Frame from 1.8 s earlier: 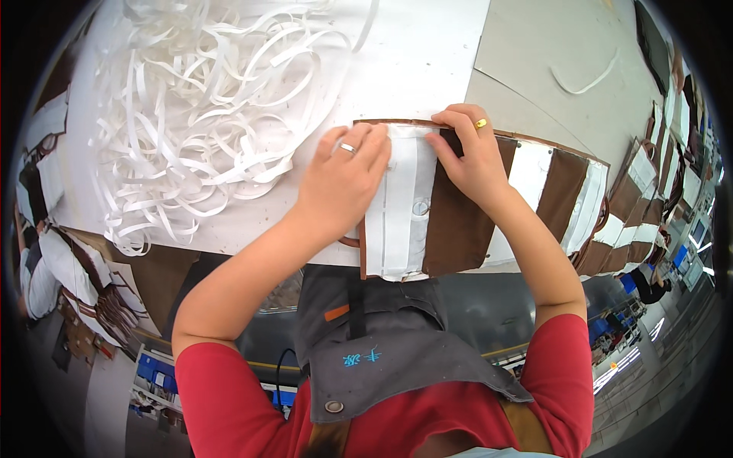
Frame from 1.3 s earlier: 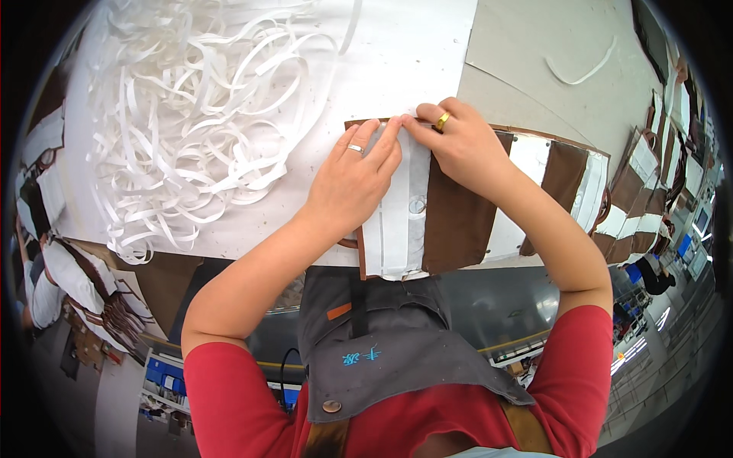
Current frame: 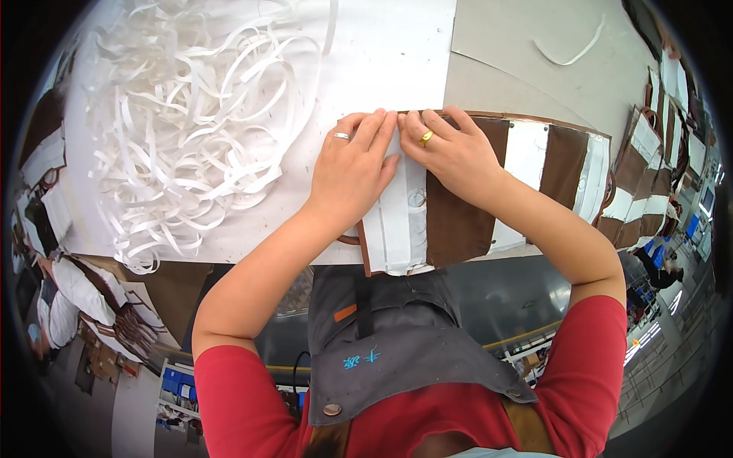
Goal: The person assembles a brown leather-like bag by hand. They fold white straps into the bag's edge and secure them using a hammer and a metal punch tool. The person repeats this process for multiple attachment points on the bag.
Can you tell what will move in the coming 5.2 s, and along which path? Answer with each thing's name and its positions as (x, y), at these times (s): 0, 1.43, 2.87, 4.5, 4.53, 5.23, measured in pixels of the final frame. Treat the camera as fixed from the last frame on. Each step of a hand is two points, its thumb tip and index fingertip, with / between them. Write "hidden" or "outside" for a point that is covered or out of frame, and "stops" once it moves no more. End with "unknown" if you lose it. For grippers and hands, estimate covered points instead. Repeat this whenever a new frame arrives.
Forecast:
left hand: (387, 158)/(394, 117) (386, 155)/(390, 116) (386, 158)/(387, 118) (467, 140)/(491, 113) (466, 140)/(490, 113) (484, 134)/(502, 111)
right hand: (423, 142)/(411, 133) (420, 119)/(405, 115) (417, 140)/(403, 130) (530, 139)/(527, 123) (534, 145)/(533, 130) (568, 209)/(572, 206)

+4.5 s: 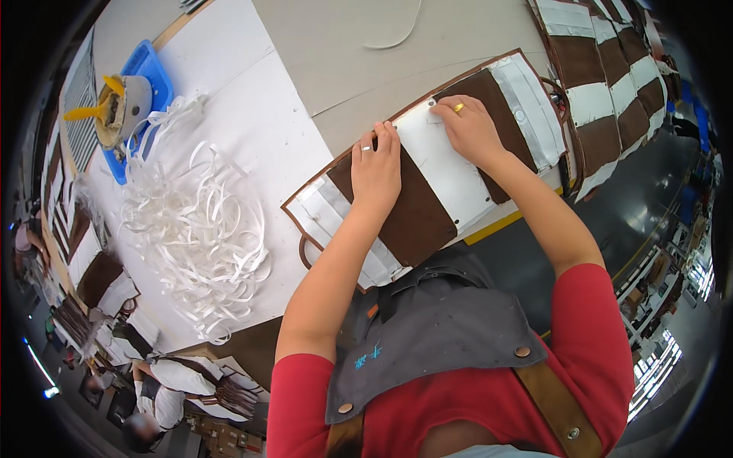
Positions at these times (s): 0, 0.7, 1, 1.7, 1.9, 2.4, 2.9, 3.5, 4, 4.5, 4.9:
brown bag panel with white stripes and handles: (435, 169) (444, 163) (450, 164) (451, 163) (450, 165) (450, 161) (452, 163) (442, 163) stops
yellow-headed mallet with black handle: hidden (553, 127) (559, 127) (468, 98) (484, 79) (457, 89) (471, 102) (419, 126) (416, 121) (460, 116) (448, 112)
left hand: (388, 153)/(387, 122) (401, 138)/(402, 111) (410, 131)/(417, 104) (419, 134)/(425, 111) (417, 136)/(425, 112) (418, 133)/(426, 111) (418, 135)/(426, 118) (389, 161)/(386, 149) (390, 159)/(384, 153) (397, 151)/(393, 128) (397, 142)/(394, 125)
right hand: (445, 117)/(433, 107) (549, 140)/(554, 135) (552, 137)/(557, 133) (487, 117)/(476, 87) (494, 108)/(484, 73) (486, 119)/(461, 90) (482, 123)/(469, 93) (445, 154)/(417, 128) (451, 152)/(421, 124) (470, 143)/(458, 109) (471, 143)/(450, 111)

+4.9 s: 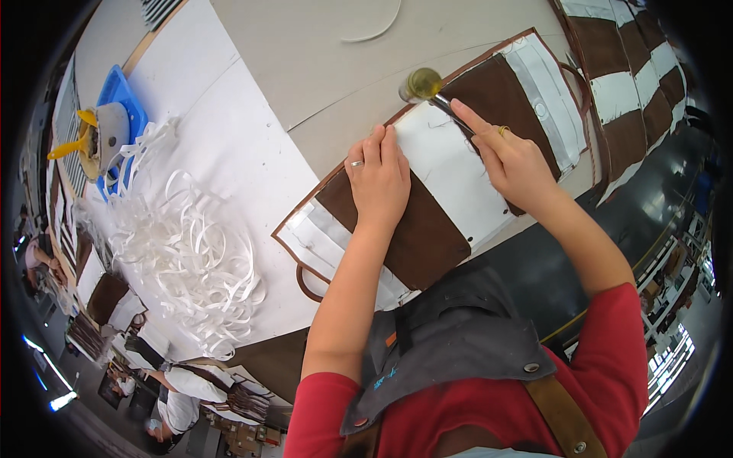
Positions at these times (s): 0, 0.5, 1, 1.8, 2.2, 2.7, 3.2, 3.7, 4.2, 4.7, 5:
yellow-headed mallet with black handle: (452, 112) (464, 110) (428, 123) (415, 141) (509, 115) (557, 99) (549, 77) (556, 43) (548, 61) (521, 82) outside
left hand: (395, 150)/(390, 129) (395, 151)/(397, 126) (408, 178)/(413, 156) (404, 181)/(409, 161) (419, 162)/(426, 141) (451, 161)/(462, 136) (497, 103)/(494, 70) (501, 101)/(493, 67) (486, 114)/(481, 80) (492, 114)/(480, 76) (493, 110)/(474, 70)
right hand: (482, 148)/(454, 111) (480, 141)/(460, 103) (464, 150)/(439, 115) (450, 168)/(418, 139) (521, 145)/(514, 106) (564, 123)/(558, 91) (569, 99)/(560, 65) (567, 81)/(558, 44) (561, 89)/(553, 49) (545, 100)/(531, 66) (538, 36)/(527, 16)

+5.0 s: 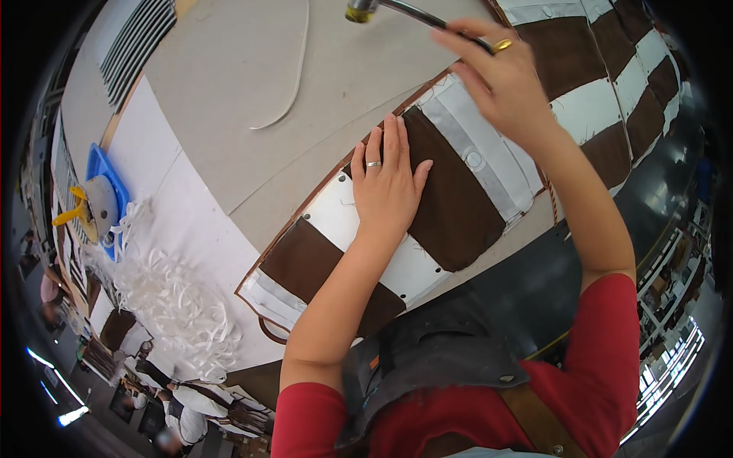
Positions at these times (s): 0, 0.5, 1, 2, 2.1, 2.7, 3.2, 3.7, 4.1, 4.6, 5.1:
brown bag panel with white stripes and handles: (378, 236) (377, 237) (393, 268) (376, 206) (375, 204) (372, 212) (364, 231) (364, 253) (339, 267) (348, 258) (346, 244)
left hand: (425, 161)/(397, 123) (427, 155)/(394, 120) (442, 177)/(409, 189) (298, 316)/(292, 312) (291, 316)/(280, 315) (299, 335)/(291, 324) (257, 347)/(249, 335) (253, 352)/(241, 339) (195, 372)/(190, 362) (201, 314)/(204, 302) (203, 294)/(209, 283)
right hand: (459, 71)/(439, 50) (431, 118)/(411, 121) (576, 149)/(568, 136) (522, 149)/(524, 132) (524, 146)/(529, 127) (527, 140)/(534, 117) (538, 135)/(532, 133) (559, 135)/(546, 110) (587, 118)/(576, 101) (491, 88)/(486, 86) (478, 78)/(471, 75)

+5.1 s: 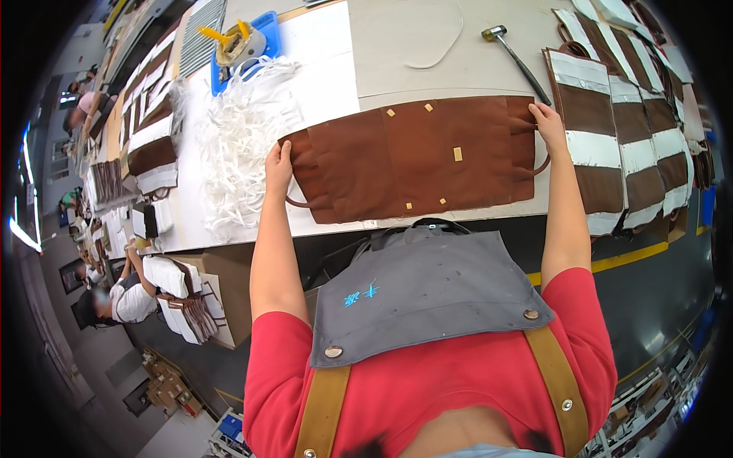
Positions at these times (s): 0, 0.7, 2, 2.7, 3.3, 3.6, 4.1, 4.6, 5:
brown bag panel with white stripes and handles: (417, 158) (417, 157) (421, 153) (436, 156) (440, 153) (438, 154) (425, 130) (418, 98) (417, 98)
left hand: (288, 141)/(294, 141) (282, 143)/(290, 141) (326, 221)/(330, 206) (387, 191)/(387, 171) (372, 223)/(370, 207) (368, 214)/(368, 204) (344, 147)/(347, 143) (340, 75)/(342, 74) (345, 74)/(348, 73)
right hand: (529, 104)/(526, 104) (533, 104)/(529, 104) (551, 171)/(543, 167) (535, 139)/(538, 136) (417, 220)/(415, 209) (413, 210)/(410, 202) (406, 139)/(402, 134) (394, 69)/(391, 66) (363, 75)/(363, 71)

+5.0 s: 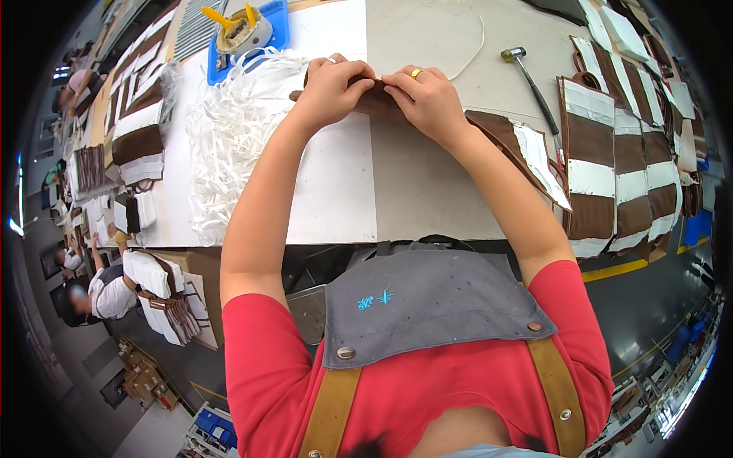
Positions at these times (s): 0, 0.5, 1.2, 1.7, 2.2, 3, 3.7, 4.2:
brown bag panel with white stripes and handles: (441, 120) (435, 121) (413, 107) (461, 162) (456, 159) (445, 178) (450, 176) (450, 170)
single white strip: (476, 53) (476, 53) (476, 53) (476, 53) (476, 53) (476, 53) (374, 79) (362, 135)
left hand: (368, 83)/(370, 82) (367, 88)/(370, 87) (301, 69)/(304, 63) (317, 116)/(329, 101) (313, 109)/(321, 93) (350, 240)/(358, 231) (348, 168)/(345, 151) (341, 146)/(339, 145)
right hand: (389, 88)/(389, 83) (395, 93)/(392, 95) (482, 136)/(471, 123) (490, 134)/(478, 129) (490, 130)/(479, 124) (484, 186)/(481, 179) (440, 104)/(432, 96) (370, 156)/(365, 154)

